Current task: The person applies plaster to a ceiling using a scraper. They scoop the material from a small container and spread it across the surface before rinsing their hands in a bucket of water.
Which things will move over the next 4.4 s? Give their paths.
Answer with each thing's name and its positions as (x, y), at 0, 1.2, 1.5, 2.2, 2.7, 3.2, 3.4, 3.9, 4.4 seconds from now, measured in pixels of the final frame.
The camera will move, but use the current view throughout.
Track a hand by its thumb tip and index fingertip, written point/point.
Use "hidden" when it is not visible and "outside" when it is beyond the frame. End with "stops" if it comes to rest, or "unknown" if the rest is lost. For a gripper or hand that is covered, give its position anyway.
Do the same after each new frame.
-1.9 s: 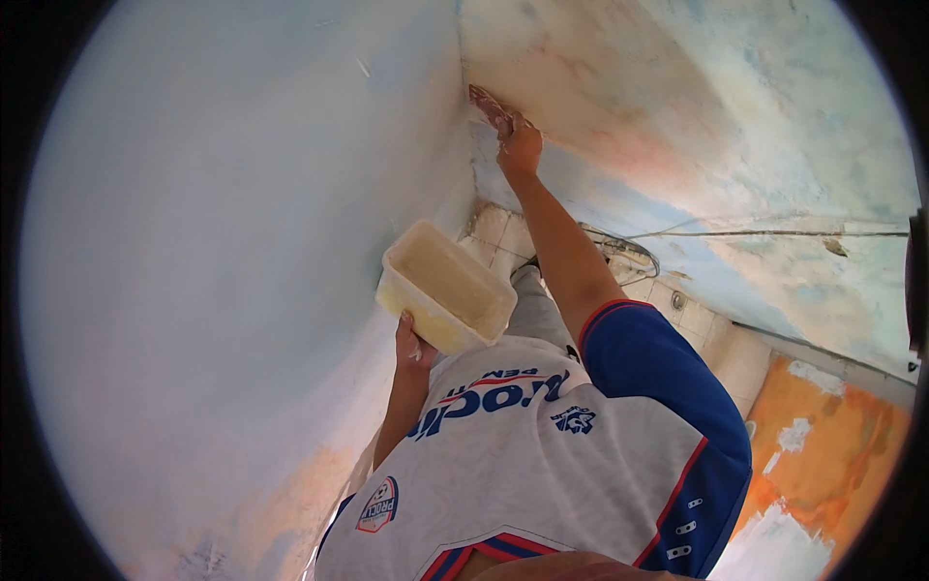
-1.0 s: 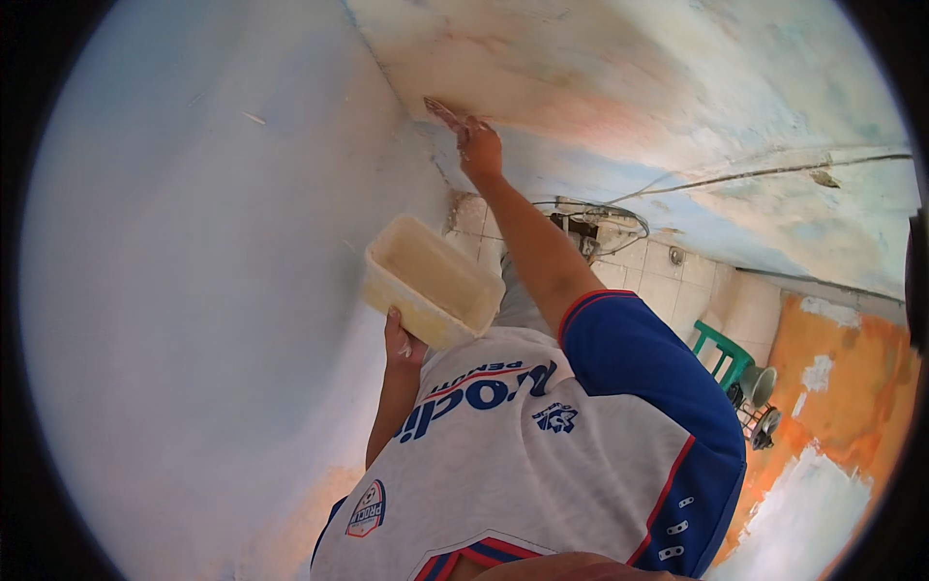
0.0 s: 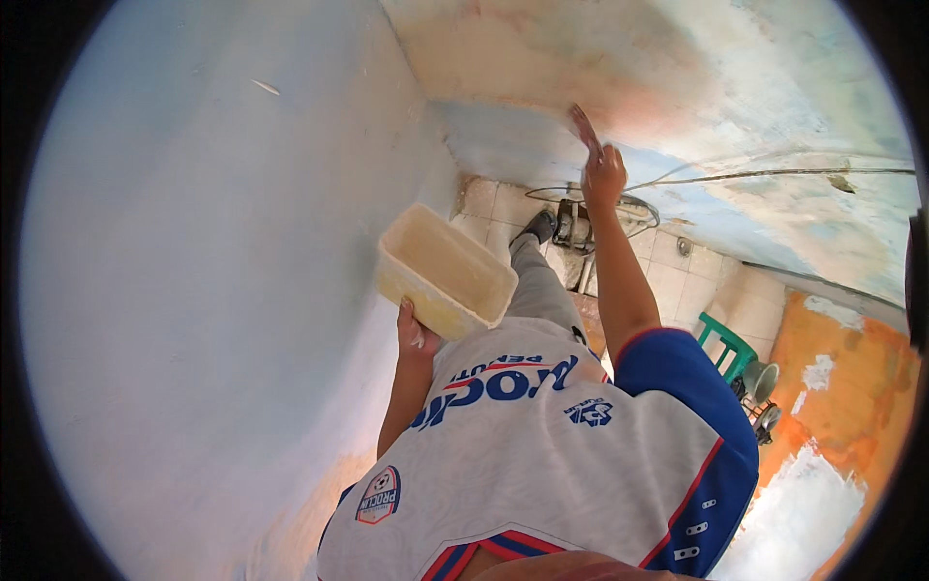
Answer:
red plaster scraper: (585, 131) (452, 112) (569, 130) (517, 105) (444, 102) (632, 138) (509, 138) (556, 120) (466, 94)
left hand: (403, 299)/(421, 276) (403, 291)/(418, 273) (408, 294)/(422, 277) (406, 309)/(422, 288) (415, 302)/(432, 279) (420, 310)/(433, 290) (417, 312)/(430, 290) unknown
right hand: (594, 146)/(598, 156) (468, 130)/(471, 124) (571, 143)/(574, 146) (522, 122)/(527, 129) (453, 119)/(458, 112) (629, 151)/(630, 163) (521, 163)/(524, 161) (559, 137)/(570, 149) (478, 117)/(477, 108)

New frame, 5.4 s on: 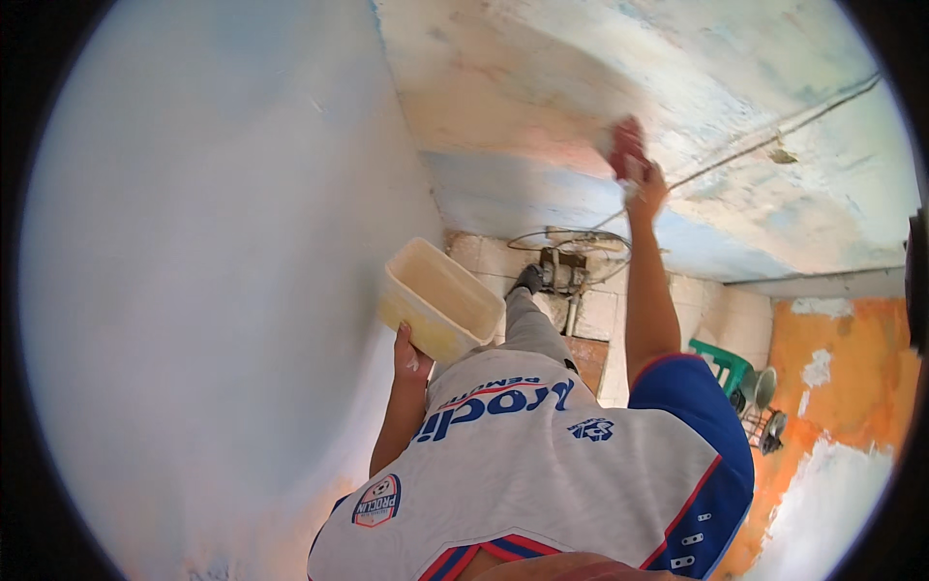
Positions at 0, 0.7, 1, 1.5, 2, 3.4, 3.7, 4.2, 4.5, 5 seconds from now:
cream rectangular plastic container: (440, 299) (550, 316) (609, 369) (685, 394) (755, 366) (758, 411) (741, 402) (726, 391) (727, 390) (732, 397)
red plaster scraper: (626, 148) (601, 341) (655, 410) (710, 426) (774, 391) (770, 415) (750, 405) hidden hidden hidden
left hand: (402, 323)/(416, 305) (516, 312)/(543, 305) (581, 369)/(600, 360) (676, 392)/(687, 387) (759, 358)/(760, 358) (756, 401)/(751, 399) (741, 400)/(730, 400) (724, 396)/(722, 391) stops
right hand: (630, 158)/(638, 163) (617, 348)/(623, 349) (672, 414)/(672, 416) (716, 448)/(711, 446) (775, 407)/(768, 406) (769, 426)/(770, 422) (750, 414)/(750, 411) (741, 406)/(739, 405) (723, 412)/(725, 413) (751, 417)/(748, 419)

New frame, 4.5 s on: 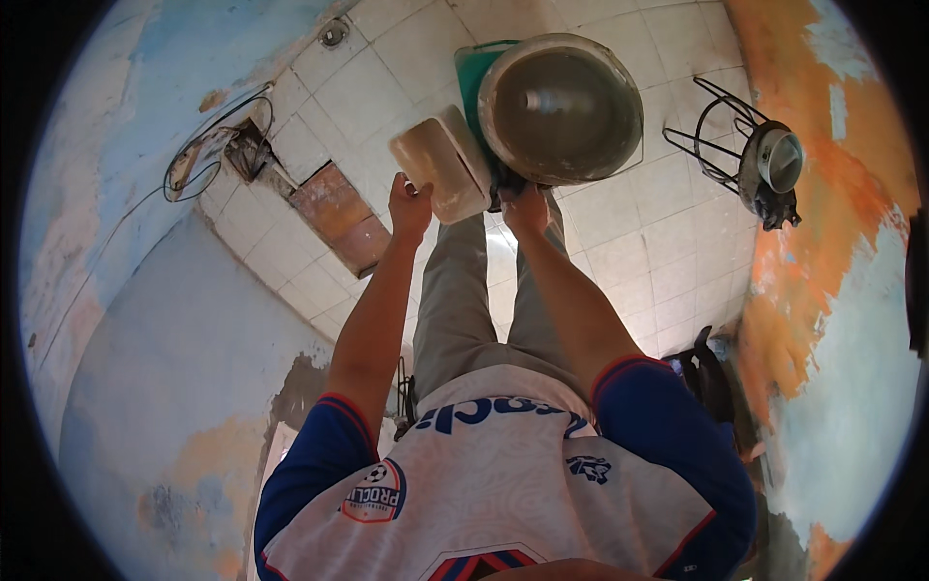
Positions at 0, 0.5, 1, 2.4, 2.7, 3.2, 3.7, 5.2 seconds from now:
cream rectangular plastic container: (441, 164) (468, 171) (466, 168) (477, 143) stops
black plastic bag: (511, 186) (559, 206) (550, 211) (553, 197) stops
left hand: (429, 183)/(422, 177) (452, 182)/(445, 175) (452, 181)/(440, 173) (517, 166)/(503, 140) (539, 142)/(539, 125) (529, 116)/(527, 112) (527, 103)/(524, 97) (567, 120)/(561, 117)
right hand: (506, 191)/(530, 183) (589, 189)/(580, 194) (574, 204)/(571, 197) (552, 118)/(553, 99) (543, 115)/(551, 101) (540, 112)/(547, 103) (540, 115)/(543, 105) (550, 113)/(556, 107)

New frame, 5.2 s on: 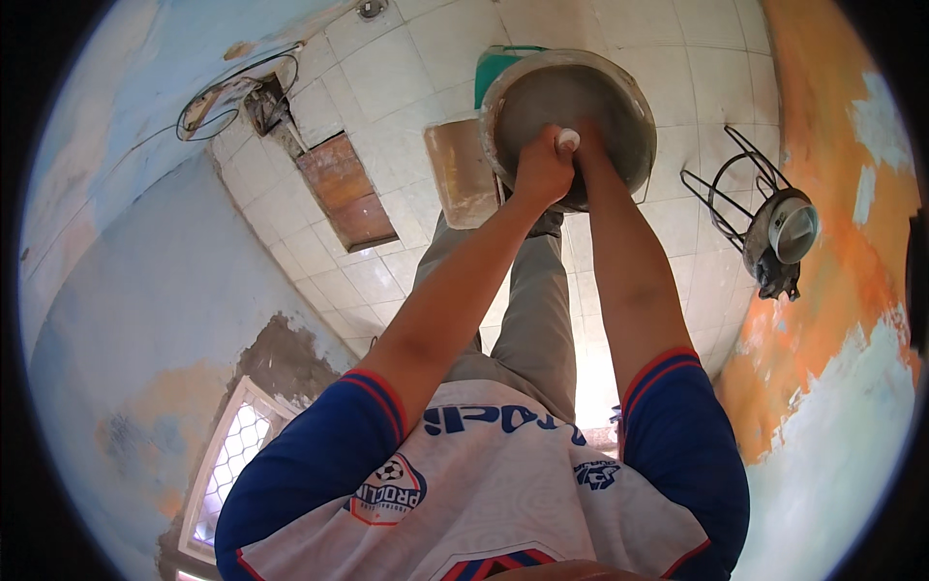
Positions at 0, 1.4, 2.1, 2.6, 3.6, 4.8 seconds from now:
left hand: (566, 140)/(561, 135) (577, 125)/(597, 114) (558, 103)/(566, 98) (551, 97)/(551, 98) (529, 117)/(528, 119) (533, 126)/(531, 125)
right hand: (555, 128)/(563, 122) (556, 140)/(558, 118) (550, 131)/(560, 113) (554, 141)/(560, 129) (555, 113)/(562, 114) (596, 119)/(585, 122)

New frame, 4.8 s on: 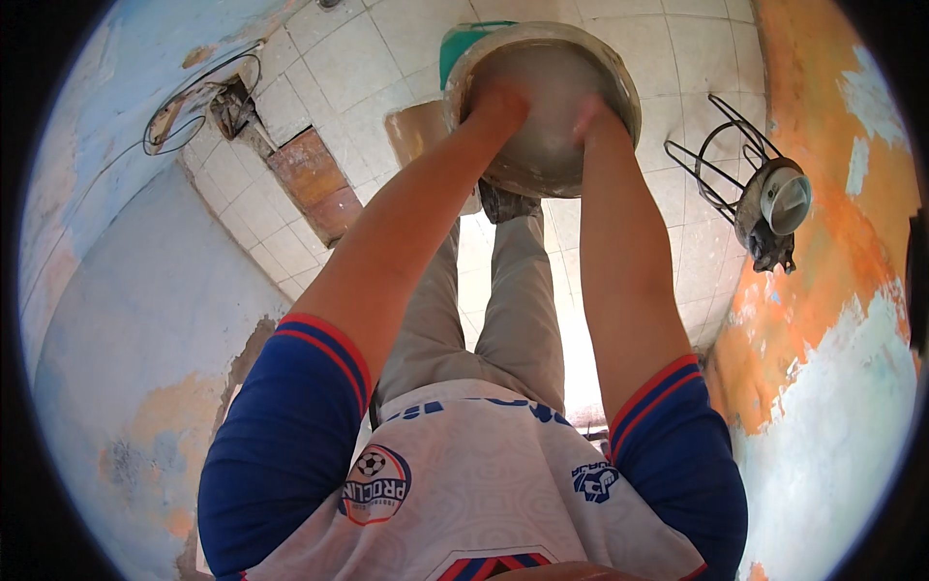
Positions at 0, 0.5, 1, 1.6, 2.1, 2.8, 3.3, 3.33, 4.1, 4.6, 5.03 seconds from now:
small blue-labelled plastic bottle: hidden hidden hidden (557, 105) (539, 111) (516, 99) (538, 140) (537, 145) (482, 188) (479, 184) (478, 196)
left hand: (509, 104)/(506, 103) (511, 98)/(508, 96) (515, 114)/(518, 107) (531, 105)/(549, 89) (523, 113)/(520, 71) (412, 172)/(390, 158) (419, 173)/(414, 167) (419, 173)/(414, 167) (416, 183)/(413, 170) (418, 176)/(409, 172) (413, 176)/(407, 174)
right hand: (576, 95)/(565, 98) (583, 89)/(562, 84) (574, 83)/(567, 85) (562, 108)/(566, 86) (550, 131)/(553, 97) (528, 127)/(530, 89) (542, 169)/(539, 117) (539, 175)/(538, 122) (495, 210)/(487, 162) (496, 211)/(496, 165) (492, 219)/(492, 176)

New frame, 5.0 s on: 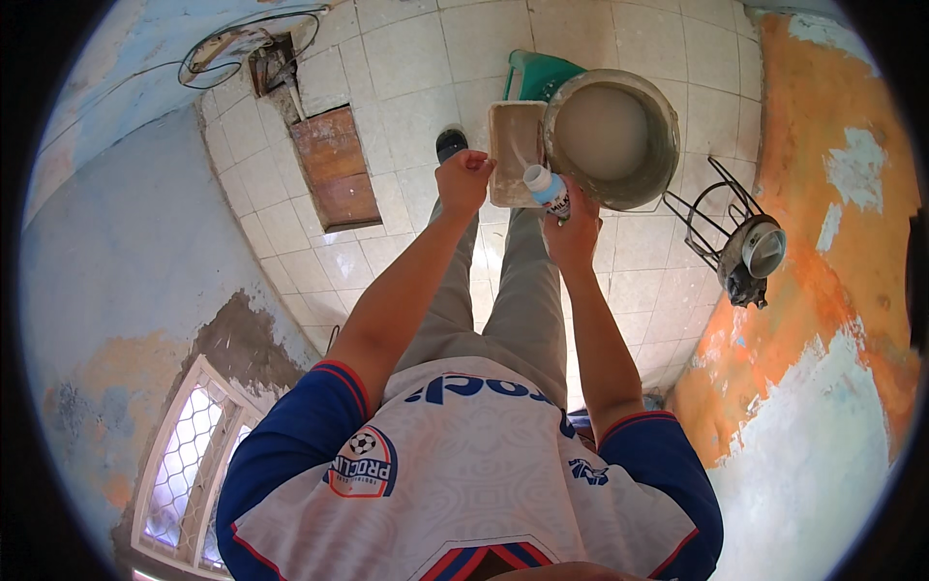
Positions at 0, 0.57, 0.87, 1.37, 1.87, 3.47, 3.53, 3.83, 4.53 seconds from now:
small blue-labelled plastic bottle: (549, 192) (618, 165) (639, 137) (616, 123) (619, 126) (588, 127) (584, 126) (585, 131) (606, 102)
left hand: (492, 161)/(484, 159) (485, 165)/(479, 163) (553, 144)/(543, 136) (581, 138)/(582, 135) (584, 145)/(581, 146) (564, 146)/(573, 143) (561, 149)/(571, 146) (567, 166)/(574, 157) (566, 155)/(571, 135)
right hand: (555, 214)/(566, 178) (597, 188)/(626, 162) (618, 154)/(641, 145) (607, 146)/(624, 139) (605, 147)/(621, 136) (592, 154)/(601, 142) (594, 160)/(601, 149) (595, 162)/(598, 158) (585, 139)/(599, 130)

